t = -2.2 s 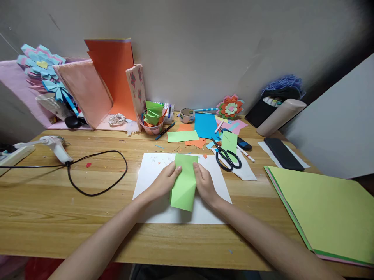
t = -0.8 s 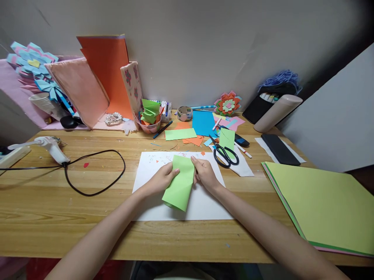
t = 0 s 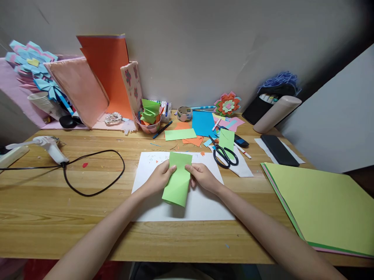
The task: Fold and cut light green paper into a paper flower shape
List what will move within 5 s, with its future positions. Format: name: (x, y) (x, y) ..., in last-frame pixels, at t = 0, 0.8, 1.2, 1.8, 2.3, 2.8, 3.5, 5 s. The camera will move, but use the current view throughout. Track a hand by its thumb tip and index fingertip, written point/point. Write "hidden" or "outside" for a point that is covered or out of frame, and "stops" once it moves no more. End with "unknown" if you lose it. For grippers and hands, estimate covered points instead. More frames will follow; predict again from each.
light green folded paper: (178, 179) (179, 175) (177, 171) (178, 172) (177, 170) (178, 169) (178, 166) (177, 160)
left hand: (178, 165)/(179, 169) (181, 176)/(181, 179) (180, 170)/(181, 175) (180, 171)/(181, 175) (181, 170)/(183, 173) (181, 171)/(185, 177) (182, 172)/(183, 171) (180, 171)/(179, 164)
right hand: (185, 165)/(190, 179) (186, 166)/(194, 179) (184, 171)/(188, 182) (183, 173)/(187, 184) (183, 169)/(189, 181) (183, 170)/(188, 180) (183, 171)/(190, 181) (180, 181)/(184, 190)

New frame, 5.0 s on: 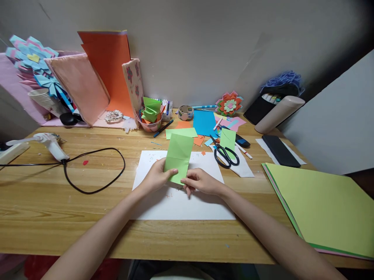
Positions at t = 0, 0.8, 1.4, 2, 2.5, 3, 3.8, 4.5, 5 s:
light green folded paper: (178, 159) (184, 161) (187, 155) (186, 154) (182, 152) (178, 150) (181, 158) (185, 155) (177, 156)
left hand: (181, 170)/(180, 164) (178, 172)/(175, 161) (185, 168)/(181, 178) (182, 166)/(175, 176) (180, 165)/(170, 176) (174, 163)/(165, 172) (175, 171)/(175, 173) (170, 161)/(169, 168) (169, 153)/(174, 149)
right hand: (181, 180)/(185, 189) (183, 176)/(180, 184) (182, 170)/(180, 180) (186, 166)/(185, 170) (195, 158)/(195, 161) (213, 145)/(207, 146) (188, 164)/(187, 167) (193, 161)/(191, 166) (189, 168)/(179, 160)

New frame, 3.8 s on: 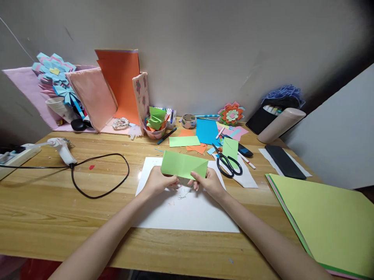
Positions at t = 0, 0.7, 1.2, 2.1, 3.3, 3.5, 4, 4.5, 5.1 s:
light green folded paper: (185, 166) (188, 163) (181, 164) (173, 179) (177, 174) (178, 167) (181, 174) (187, 169) (189, 169)
left hand: (179, 178)/(178, 180) (174, 168)/(173, 175) (173, 161)/(178, 156) (173, 159)/(178, 160) (179, 168)/(184, 166) (175, 166)/(177, 161) (173, 170)/(175, 165) (183, 174)/(186, 165) (184, 175)/(184, 166)
right hand: (191, 172)/(190, 175) (196, 169)/(194, 173) (192, 176)/(182, 168) (183, 201)/(182, 177) (195, 181)/(189, 179) (195, 172)/(195, 168) (207, 171)/(194, 168) (196, 170)/(197, 175) (194, 173)/(196, 167)

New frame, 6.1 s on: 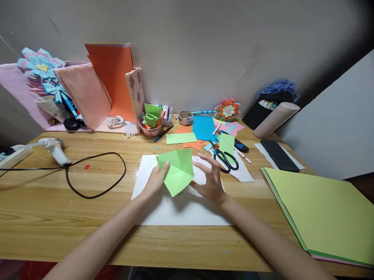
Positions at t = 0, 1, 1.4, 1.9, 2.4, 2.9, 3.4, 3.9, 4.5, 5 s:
light green folded paper: (177, 171) (173, 180) (172, 172) (173, 168) (178, 166) (173, 169) (172, 172) (180, 169) (182, 183) (186, 188)
left hand: (172, 161)/(175, 164) (182, 177)/(182, 169) (183, 177)/(182, 169) (186, 174)/(189, 169) (170, 160)/(184, 162) (179, 168)/(175, 165) (172, 162)/(172, 175) (176, 163)/(175, 172) (186, 178)/(179, 187) (187, 183)/(180, 190)
right hand: (188, 176)/(192, 165) (184, 183)/(186, 177) (185, 179)/(188, 177) (185, 177)/(186, 172) (189, 169)/(189, 170) (180, 177)/(184, 173) (179, 180)/(182, 198) (191, 167)/(190, 180) (183, 175)/(186, 178) (188, 169)/(195, 179)

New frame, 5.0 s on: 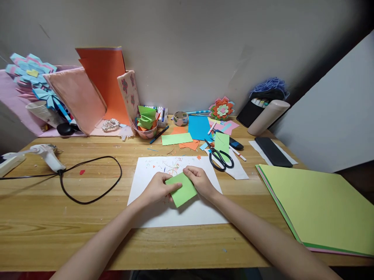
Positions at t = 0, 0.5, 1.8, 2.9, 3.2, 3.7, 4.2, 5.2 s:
light green folded paper: (182, 189) (181, 173) (168, 173) (170, 163) stops
left hand: (183, 184)/(176, 191) (183, 178)/(181, 183) (172, 170)/(171, 171) (176, 173)/(173, 165) (176, 173)/(173, 166) (178, 173)/(175, 176) (181, 175)/(177, 173) (180, 178)/(177, 182)
right hand: (183, 170)/(190, 180) (188, 164)/(188, 169) (180, 182)/(179, 171) (179, 175)/(178, 176) (178, 176)/(178, 176) (179, 175)/(179, 175) (179, 173)/(189, 168) (178, 178)/(183, 181)

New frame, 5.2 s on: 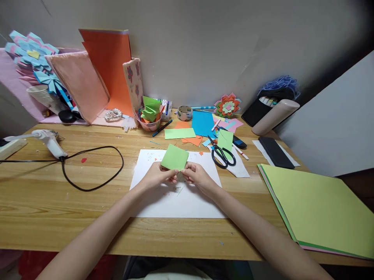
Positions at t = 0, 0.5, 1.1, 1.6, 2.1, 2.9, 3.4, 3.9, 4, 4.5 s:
light green folded paper: (175, 158) (176, 158) (176, 158) (176, 158) (177, 158) (178, 159) (173, 156) (186, 167) (186, 166) (179, 177)
left hand: (182, 171)/(178, 175) (182, 173)/(176, 175) (182, 172)/(176, 175) (183, 172)/(178, 176) (182, 172)/(176, 177) (181, 175)/(175, 180) (175, 168)/(174, 169) (181, 168)/(171, 165) (180, 167)/(171, 163) (179, 166)/(181, 167)
right hand: (180, 171)/(185, 175) (177, 170)/(181, 175) (178, 171)/(184, 175) (179, 171)/(185, 175) (179, 174)/(182, 176) (181, 175)/(180, 180) (185, 167)/(190, 156) (194, 163)/(192, 167) (194, 160)/(193, 166) (185, 167)/(184, 174)

